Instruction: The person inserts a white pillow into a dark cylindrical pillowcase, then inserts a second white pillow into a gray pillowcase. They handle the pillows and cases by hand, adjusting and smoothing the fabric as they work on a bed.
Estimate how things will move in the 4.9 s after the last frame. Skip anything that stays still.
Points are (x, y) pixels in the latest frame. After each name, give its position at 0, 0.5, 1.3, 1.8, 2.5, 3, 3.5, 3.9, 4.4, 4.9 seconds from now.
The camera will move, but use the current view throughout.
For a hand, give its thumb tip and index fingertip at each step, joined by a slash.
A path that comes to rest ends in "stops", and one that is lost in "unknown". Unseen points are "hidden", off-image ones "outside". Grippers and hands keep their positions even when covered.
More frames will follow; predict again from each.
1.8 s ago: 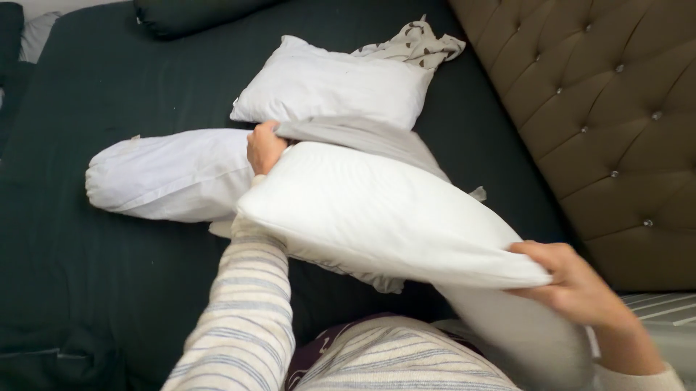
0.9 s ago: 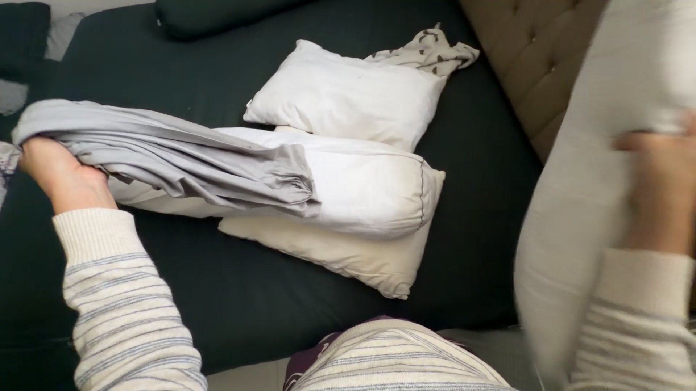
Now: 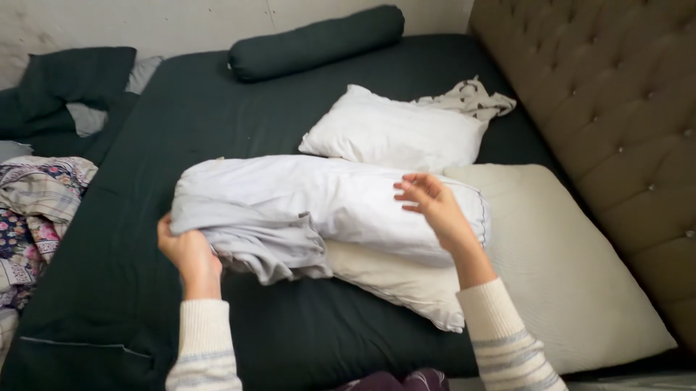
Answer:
gray pillowcase: (250, 239) (248, 320) outside hidden hidden hidden hidden hidden hidden hidden
bolster in dark green drawstring cover: (318, 43) (318, 43) (318, 43) (318, 43) (318, 43) (318, 43) (318, 43) (318, 43) (289, 34) (302, 33)
left hand: (186, 207)/(180, 204) (193, 285)/(195, 272) outside (109, 269)/(104, 249) (208, 112)/(206, 97) (262, 109)/(255, 99) (262, 162)/(233, 152) (262, 174)/(221, 177) unknown
right hand: (407, 185)/(404, 180) (298, 281)/(297, 251) (131, 352)/(145, 319) (161, 248)/(179, 233) (279, 104)/(290, 101) (292, 82)/(302, 81) (277, 78)/(291, 70) (278, 79)/(287, 55) (285, 83)/(289, 55) (298, 87)/(298, 83)

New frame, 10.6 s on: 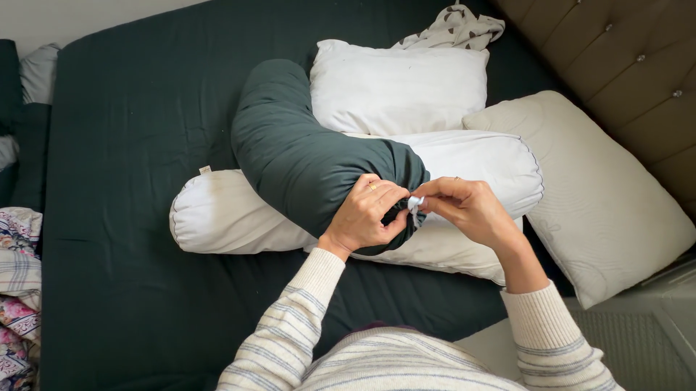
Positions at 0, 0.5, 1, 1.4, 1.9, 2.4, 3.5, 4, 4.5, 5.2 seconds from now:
bolster in dark green drawstring cover: (304, 157) (304, 156) (305, 158) (303, 159) (302, 158) (299, 158) (294, 159) (295, 165) (295, 175) (292, 180)
left hand: (403, 210)/(405, 195) (389, 203)/(389, 193) (383, 202)/(383, 192) (381, 208)/(378, 198) (380, 206)/(376, 197) (364, 194)/(360, 184) (359, 198)/(355, 186) (361, 207)/(357, 197) (328, 253)/(311, 228) (285, 253)/(291, 252)
right hand: (425, 203)/(416, 195) (450, 176)/(435, 183) (467, 191)/(469, 209) (482, 202)/(476, 190) (418, 215)/(418, 209) (492, 205)/(484, 199) (596, 298)/(617, 297) (375, 212)/(386, 178) (406, 167)/(415, 153) (385, 189)/(370, 197)

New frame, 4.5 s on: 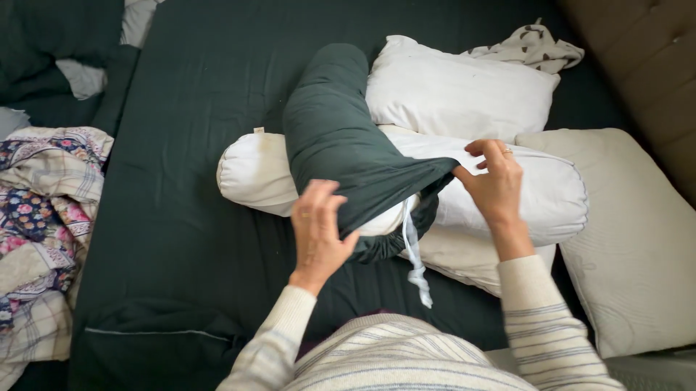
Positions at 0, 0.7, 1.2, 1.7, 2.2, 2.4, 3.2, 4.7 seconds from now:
bolster in dark green drawstring cover: (346, 147) (340, 153) (341, 152) (344, 151) (325, 154) (318, 149) (340, 119) (344, 130)
left hand: (359, 227)/(350, 197) (317, 218)/(322, 220) (297, 204)/(294, 203) (305, 169)/(313, 179) (274, 238)/(274, 246) (273, 250)/(285, 245) (293, 170)/(306, 158) (310, 155)/(313, 150)
right hand: (454, 166)/(467, 154) (426, 184)/(410, 187) (450, 196)/(480, 198) (417, 175)/(415, 190) (385, 165)/(375, 187) (376, 157)/(367, 177) (393, 168)/(386, 164) (411, 139)/(408, 139)

